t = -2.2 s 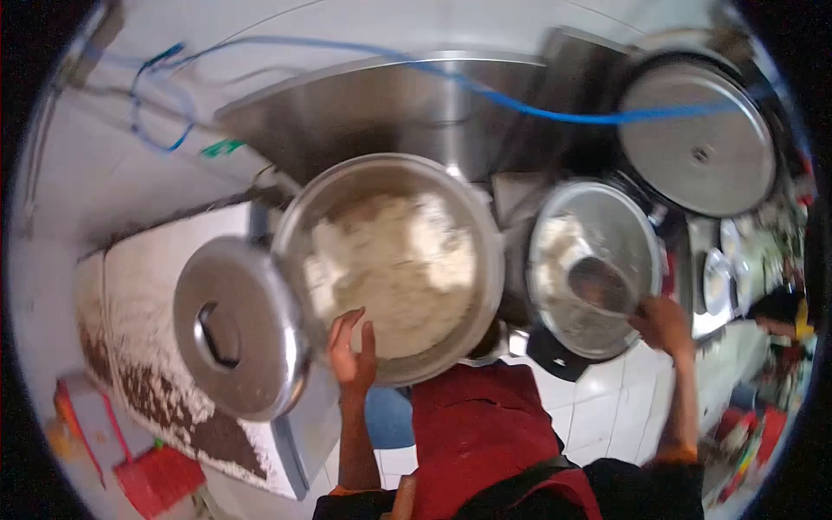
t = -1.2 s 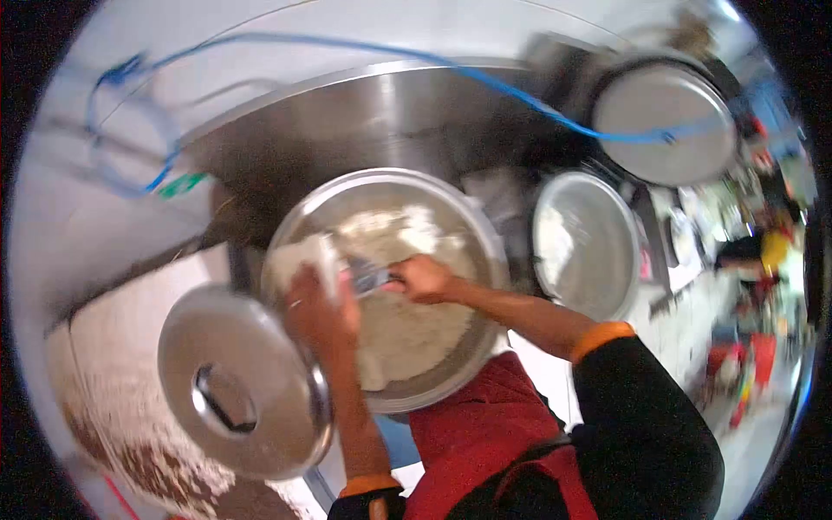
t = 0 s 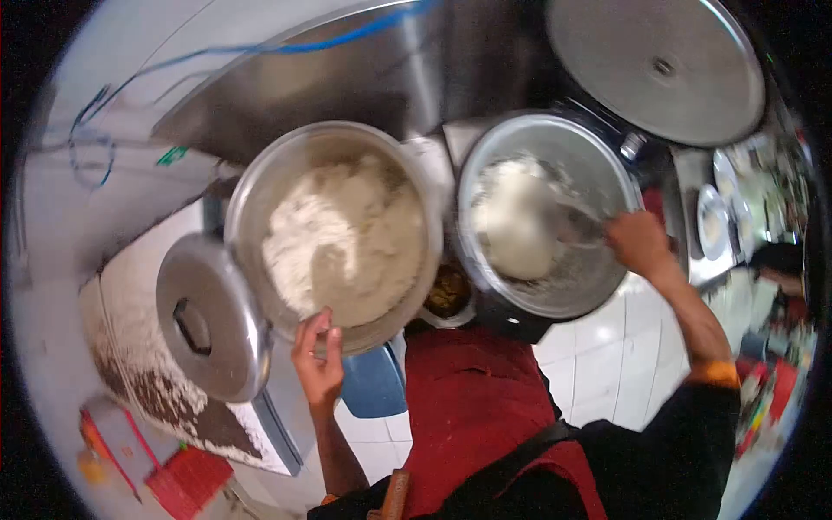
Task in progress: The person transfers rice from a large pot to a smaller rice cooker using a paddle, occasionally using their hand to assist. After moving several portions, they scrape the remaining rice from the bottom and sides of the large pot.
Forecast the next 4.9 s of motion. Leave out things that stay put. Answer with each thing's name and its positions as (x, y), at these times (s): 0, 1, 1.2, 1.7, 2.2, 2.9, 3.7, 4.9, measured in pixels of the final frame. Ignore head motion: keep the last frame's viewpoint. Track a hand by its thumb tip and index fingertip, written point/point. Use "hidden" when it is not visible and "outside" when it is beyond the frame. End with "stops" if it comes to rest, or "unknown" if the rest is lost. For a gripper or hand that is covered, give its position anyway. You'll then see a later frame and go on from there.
clear plastic rice scoop with dark handle: (572, 225) (359, 216) (356, 213) (350, 219) (346, 239) (587, 293) (407, 228) (308, 204)
cooked white rice: (345, 244) (308, 235) (290, 229) (296, 188) (299, 207) (566, 209) (214, 246) (306, 244)
left hand: (338, 331)/(331, 312) (282, 295)/(278, 282) (303, 237)/(287, 217) (267, 187)/(262, 174) (248, 166)/(279, 157) (526, 88)/(537, 96) (159, 389)/(158, 317) (186, 374)/(193, 344)
right hand: (613, 240)/(615, 238) (364, 219)/(378, 215) (355, 219)/(370, 217) (344, 228)/(357, 221) (345, 250)/(357, 235) (576, 298)/(581, 288) (465, 284)/(477, 269) (305, 207)/(323, 205)

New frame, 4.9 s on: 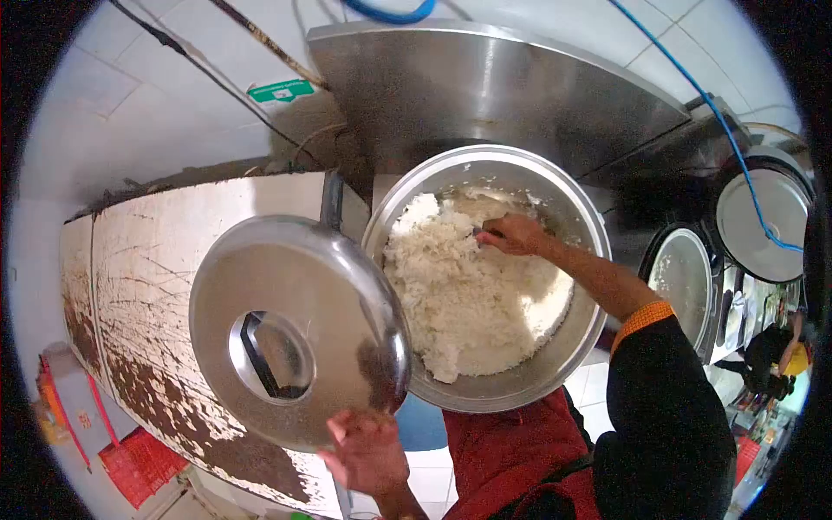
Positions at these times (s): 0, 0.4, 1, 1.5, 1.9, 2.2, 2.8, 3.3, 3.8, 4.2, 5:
clear plastic rice scoop with dark handle: (476, 234) (512, 275) (568, 306) (566, 318) (567, 324) (572, 327) (729, 354) (719, 304) (588, 322) (550, 352) (524, 353)
cooked white rice: (462, 279) (461, 251) (488, 258) (465, 267) (464, 263) (443, 252) (636, 258) (476, 284) stops
left hand: (308, 456)/(325, 410) (435, 326)/(422, 277) (488, 294)/(479, 246) (429, 270)/(464, 244) (419, 272)/(460, 251) (419, 278)/(467, 252) (709, 239)/(714, 238) (620, 268)/(638, 258) (434, 375)/(458, 362) (403, 417)/(425, 422) (410, 407)/(423, 408)
right hand: (480, 239)/(488, 240) (517, 286)/(514, 288) (560, 327)/(558, 326) (572, 335)/(566, 330) (579, 335)/(575, 335) (582, 341)/(577, 339) (727, 369)/(725, 361) (713, 348)/(716, 343) (624, 332)/(629, 325) (586, 356)/(593, 341) (563, 374)/(560, 345)

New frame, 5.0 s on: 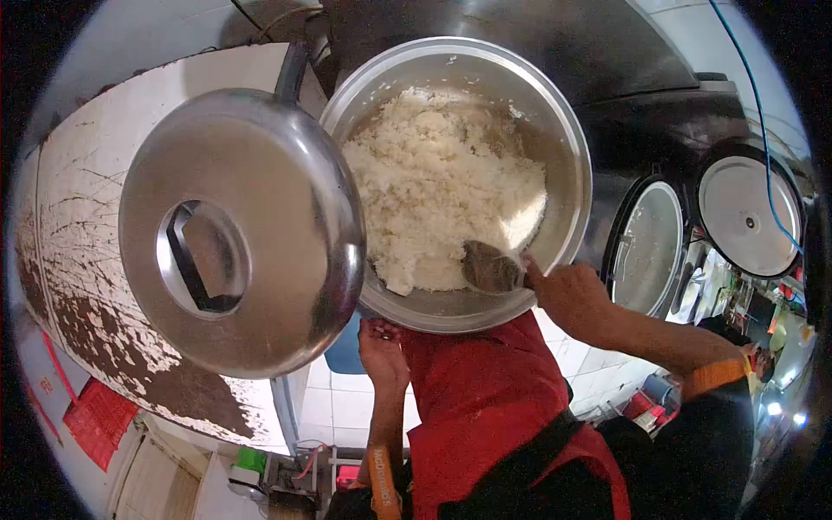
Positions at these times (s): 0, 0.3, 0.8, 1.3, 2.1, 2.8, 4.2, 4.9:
clear plastic rice scoop with dark handle: (494, 268) (481, 267) (486, 261) (473, 269) (469, 262) (478, 266) (573, 276) (670, 341)
cooked white rice: (439, 195) (439, 195) (439, 195) (439, 195) (423, 216) (420, 211) (445, 154) (646, 231)
left hand: (360, 323)/(374, 324) (356, 323)/(369, 322) (365, 304)/(375, 288) (364, 302)/(374, 286) (364, 317)/(379, 318) (380, 264)/(408, 268) (468, 118)/(511, 102) (721, 216)/(724, 227)
right hand: (537, 298)/(536, 265) (520, 301)/(517, 276) (526, 279)/(521, 259) (492, 284)/(499, 268) (483, 281)/(489, 264) (489, 284)/(494, 263) (568, 304)/(585, 278) (662, 353)/(674, 340)

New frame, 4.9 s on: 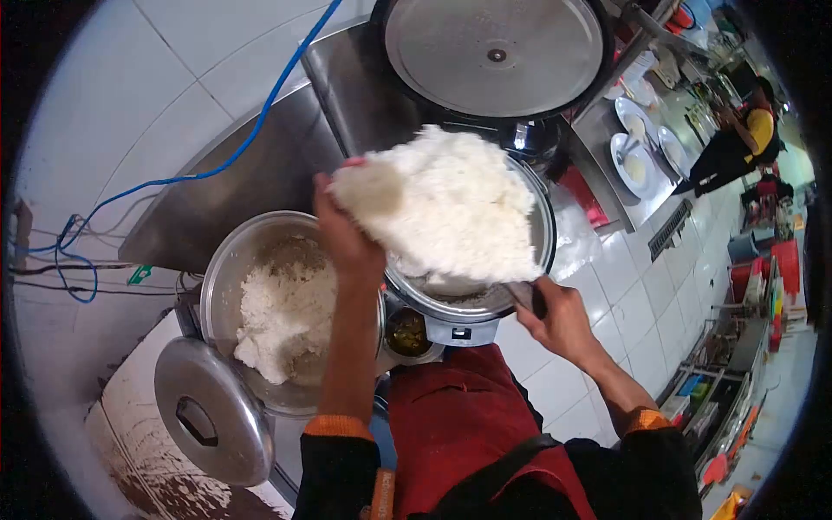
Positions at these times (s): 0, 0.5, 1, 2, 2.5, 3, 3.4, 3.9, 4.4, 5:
clear plastic rice scoop with dark handle: (517, 289) (470, 286) (308, 316) (278, 290) (278, 295) (286, 309) (286, 319) (280, 320) (268, 325) (491, 242)
cooked white rice: (445, 205) (276, 321) (276, 321) (279, 323) (253, 302) (269, 301) (272, 309) (276, 314) (257, 326) (434, 215)
left hand: (312, 183)/(351, 165) (273, 280)/(291, 284) (266, 399)/(276, 403) (166, 434)/(176, 424) (172, 400)/(182, 369) (187, 327)/(209, 298) (182, 325)/(206, 294) (175, 325)/(204, 297) (164, 336)/(185, 304) (309, 169)/(379, 151)
right hand: (516, 312)/(526, 282) (511, 301)/(524, 290) (361, 329)/(360, 301) (295, 283)/(286, 277) (304, 301)/(295, 290) (318, 321)/(311, 305) (322, 332)/(314, 314) (323, 333)/(313, 314) (322, 334)/(310, 315) (524, 291)/(538, 262)

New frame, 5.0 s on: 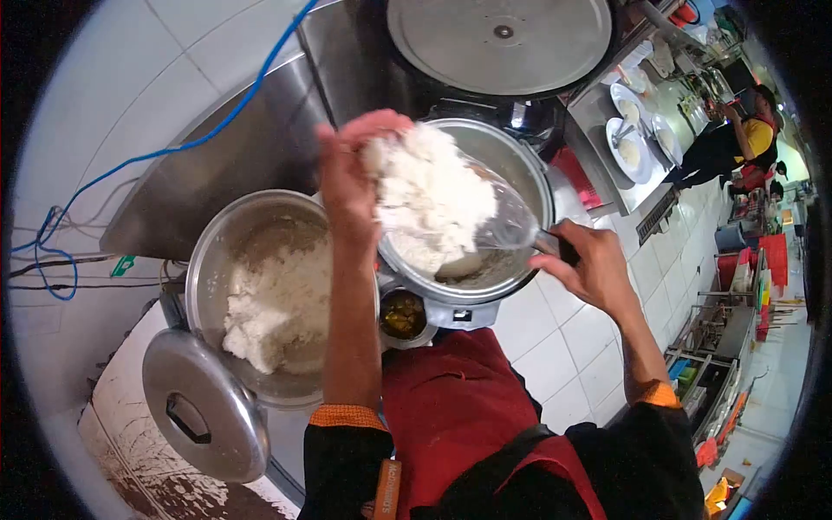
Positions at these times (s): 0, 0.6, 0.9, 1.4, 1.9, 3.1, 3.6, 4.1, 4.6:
clear plastic rice scoop with dark handle: (501, 218) (494, 183) (285, 251) (229, 257) (234, 290) (275, 333) (289, 325) (284, 314) (280, 309)
cooked white rice: (429, 192) (292, 303) (292, 303) (292, 303) (295, 303) (328, 361) (345, 365) (322, 364) (284, 359)
left hand: (309, 135)/(387, 118) (318, 215)/(379, 188) (187, 480)/(218, 498) (185, 455)/(199, 446) (292, 420)/(297, 413) (274, 424)/(283, 417) (272, 412)/(274, 409) (252, 412)/(256, 391) (188, 386)/(202, 351)
right hand: (536, 270)/(549, 240) (544, 238)/(557, 238) (352, 260)/(347, 243) (238, 238)/(236, 234) (233, 266)/(237, 259) (270, 309)/(268, 311) (286, 301)/(283, 302) (283, 290)/(278, 287) (303, 289)/(298, 284)

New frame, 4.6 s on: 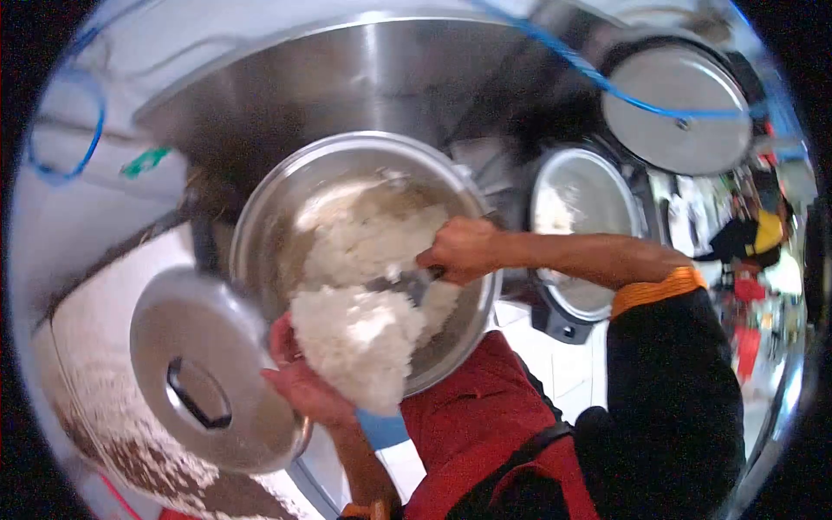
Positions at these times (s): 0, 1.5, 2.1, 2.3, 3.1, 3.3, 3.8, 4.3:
clear plastic rice scoop with dark handle: (403, 285) (628, 230) (481, 239) (464, 252) (463, 263) (460, 262) (466, 268) (465, 301)
cooked white rice: (356, 338) (381, 270) stops
left hand: (257, 375)/(282, 322) (517, 311)/(523, 291) (323, 357)/(342, 346) (300, 362)/(319, 346) (272, 380)/(288, 368) (275, 380)/(293, 365) (229, 349)/(283, 293) unknown
right hand: (446, 271)/(439, 262) (654, 231)/(655, 223) (532, 241)/(526, 228) (476, 234)/(474, 226) (487, 276)/(488, 247) (486, 281)/(488, 252) (493, 293)/(492, 281) (489, 318)/(489, 309)

